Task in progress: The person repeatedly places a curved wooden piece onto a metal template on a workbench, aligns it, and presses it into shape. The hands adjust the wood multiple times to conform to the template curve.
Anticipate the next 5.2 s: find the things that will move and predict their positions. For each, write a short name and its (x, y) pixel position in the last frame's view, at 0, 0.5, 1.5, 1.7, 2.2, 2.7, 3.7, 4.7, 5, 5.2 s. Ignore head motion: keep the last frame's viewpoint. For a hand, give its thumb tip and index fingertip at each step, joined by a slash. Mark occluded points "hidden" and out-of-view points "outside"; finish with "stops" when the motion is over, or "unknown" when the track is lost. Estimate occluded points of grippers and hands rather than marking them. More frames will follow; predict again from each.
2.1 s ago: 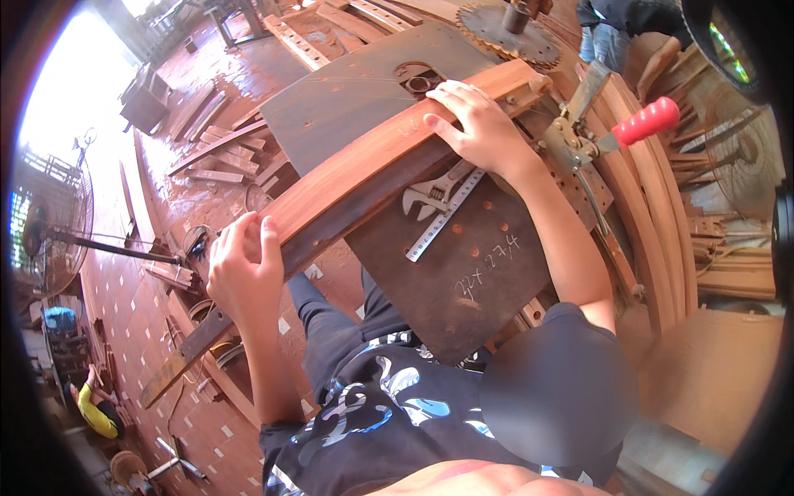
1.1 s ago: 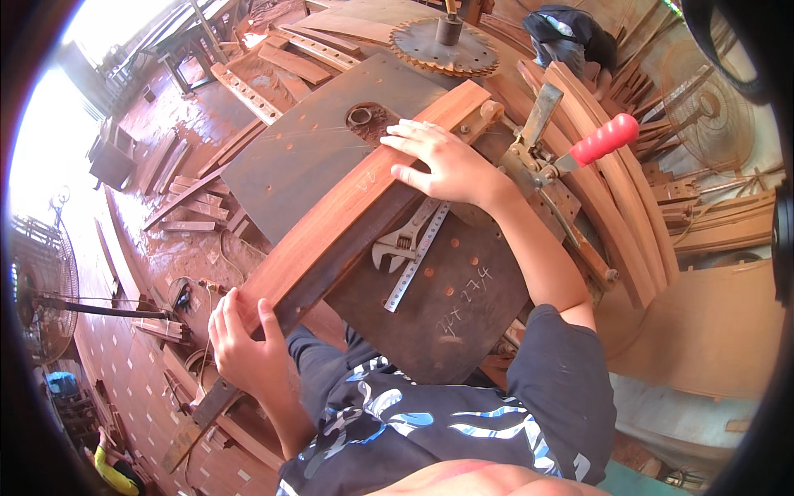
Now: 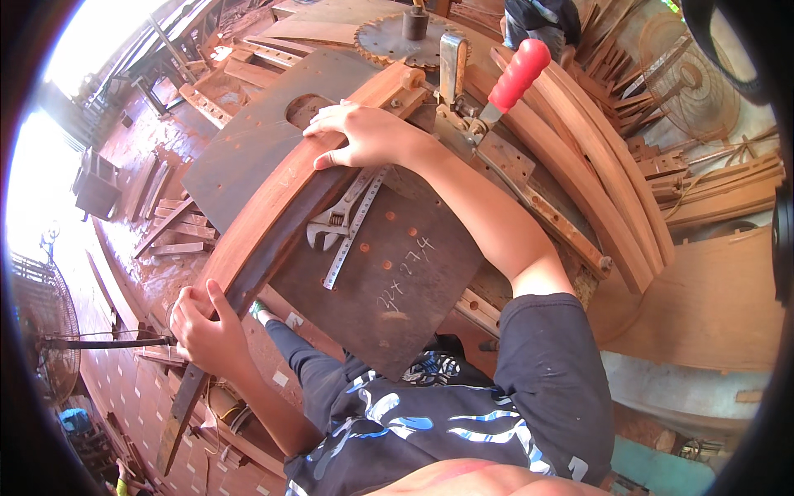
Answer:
curved wooden piece: (288, 180) (278, 184) (265, 175) (268, 173) (265, 182) (275, 185) (271, 206) (271, 204) stops
sliding metal table with guide bar and clamp: (329, 211) (325, 211) (312, 201) (312, 196) (318, 191) (333, 201) (335, 219) (328, 217) (324, 211) (323, 211)
left hand: (208, 282)/(190, 292) (209, 275)/(192, 284) (193, 273)/(179, 270) (196, 271)/(180, 267) (203, 264)/(185, 263) (206, 276)/(186, 275) (200, 314)/(183, 304) (197, 298)/(182, 297) (190, 297)/(180, 299) (188, 295)/(181, 299)
right hand: (316, 169)/(312, 134) (303, 163)/(304, 134) (284, 141)/(291, 125) (288, 135)/(293, 126) (297, 133)/(298, 121) (300, 140)/(306, 129) (328, 172)/(317, 138) (318, 173)/(310, 132) (313, 174)/(306, 133) (308, 161)/(307, 132)

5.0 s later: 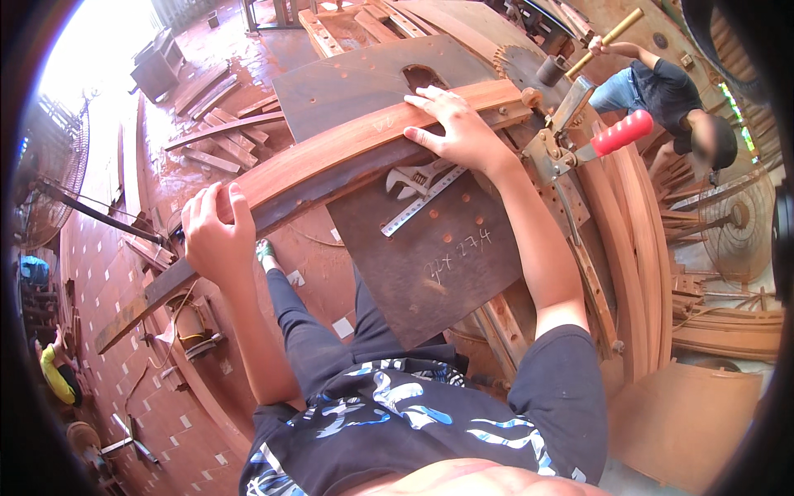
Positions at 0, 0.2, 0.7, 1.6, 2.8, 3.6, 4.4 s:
curved wooden piece: (360, 134) (356, 136) (357, 128) (343, 120) (340, 143) (327, 147) (342, 141)
left hand: (232, 189)/(218, 188) (229, 187)/(218, 189) (224, 179)/(220, 201) (233, 167)/(225, 174) (228, 188)/(218, 185) (213, 207)/(215, 195) (183, 215)/(194, 223)
right hand: (406, 134)/(411, 98) (408, 121)/(413, 97) (417, 97)/(417, 89) (421, 85)/(428, 83) (426, 111)/(426, 102) (421, 116)/(423, 89) (439, 112)/(431, 88)

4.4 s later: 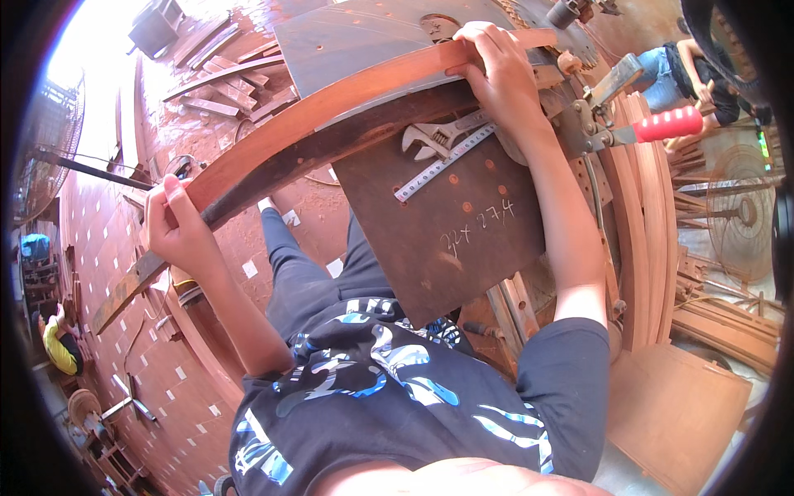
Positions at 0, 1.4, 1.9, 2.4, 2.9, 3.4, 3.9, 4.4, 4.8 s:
left hand: (170, 179)/(183, 186) (198, 149)/(189, 153) (204, 167)/(196, 172) (214, 174)/(217, 162) (224, 167)/(221, 143) (219, 146)/(220, 136) (219, 154)/(217, 135) (220, 162)/(217, 142) (209, 155)/(211, 139)
right hand: (466, 66)/(460, 39) (456, 72)/(458, 38) (463, 72)/(465, 48) (464, 73)/(466, 52) (465, 68)/(474, 52) (459, 63)/(471, 50) (453, 62)/(465, 50) (452, 59)/(468, 50) (436, 53)/(456, 41)

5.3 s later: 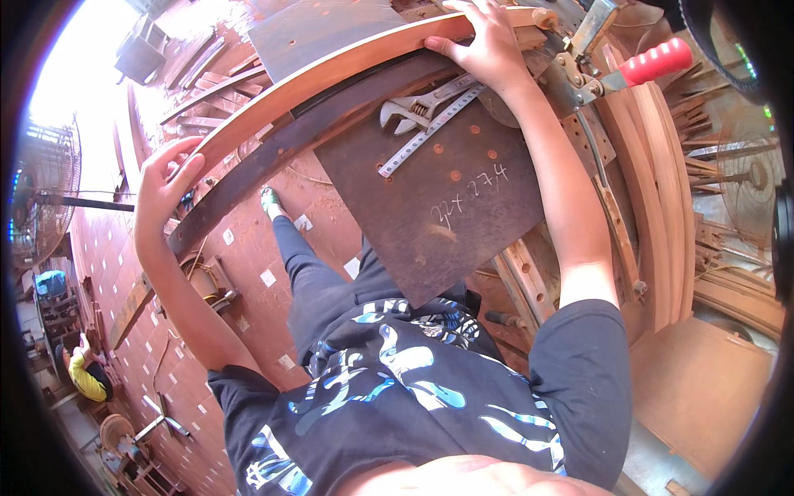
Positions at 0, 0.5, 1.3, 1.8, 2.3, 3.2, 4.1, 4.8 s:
curved wooden piece: (341, 64) (338, 70) (330, 73) (326, 76) (326, 77) (326, 83) (326, 82) (343, 74)
left hand: (200, 158)/(199, 141) (191, 177)/(190, 158) (198, 183)/(192, 157) (198, 183)/(191, 153) (198, 179)/(191, 152) (203, 180)/(199, 164) (176, 129)/(191, 131) (291, 89)/(275, 98)
right hand: (427, 46)/(447, 5) (412, 51)/(432, 15) (419, 38)/(436, 21) (427, 26)/(430, 16) (429, 28)/(427, 15) (427, 35)/(427, 18) (412, 29)/(425, 23) (412, 34)/(428, 25)

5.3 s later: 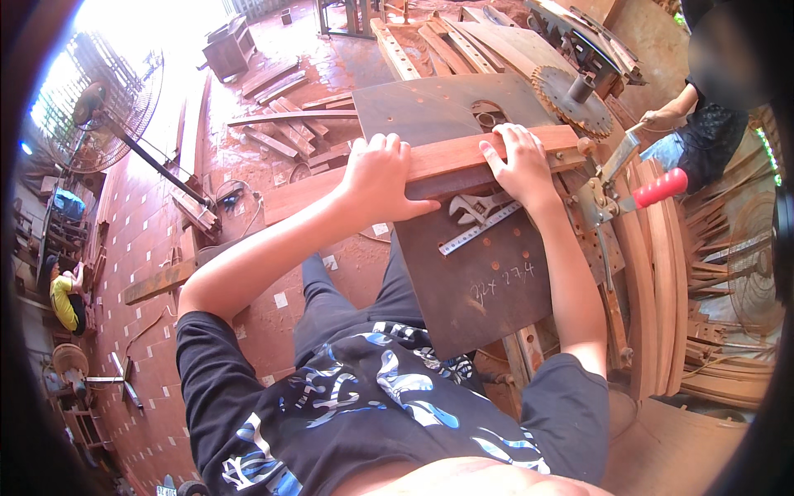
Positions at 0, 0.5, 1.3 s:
left hand: (433, 206)/(390, 160) (436, 211)/(404, 157) (437, 202)/(411, 149)
right hand: (483, 145)/(498, 129) (483, 205)/(476, 152) (489, 149)/(493, 128)

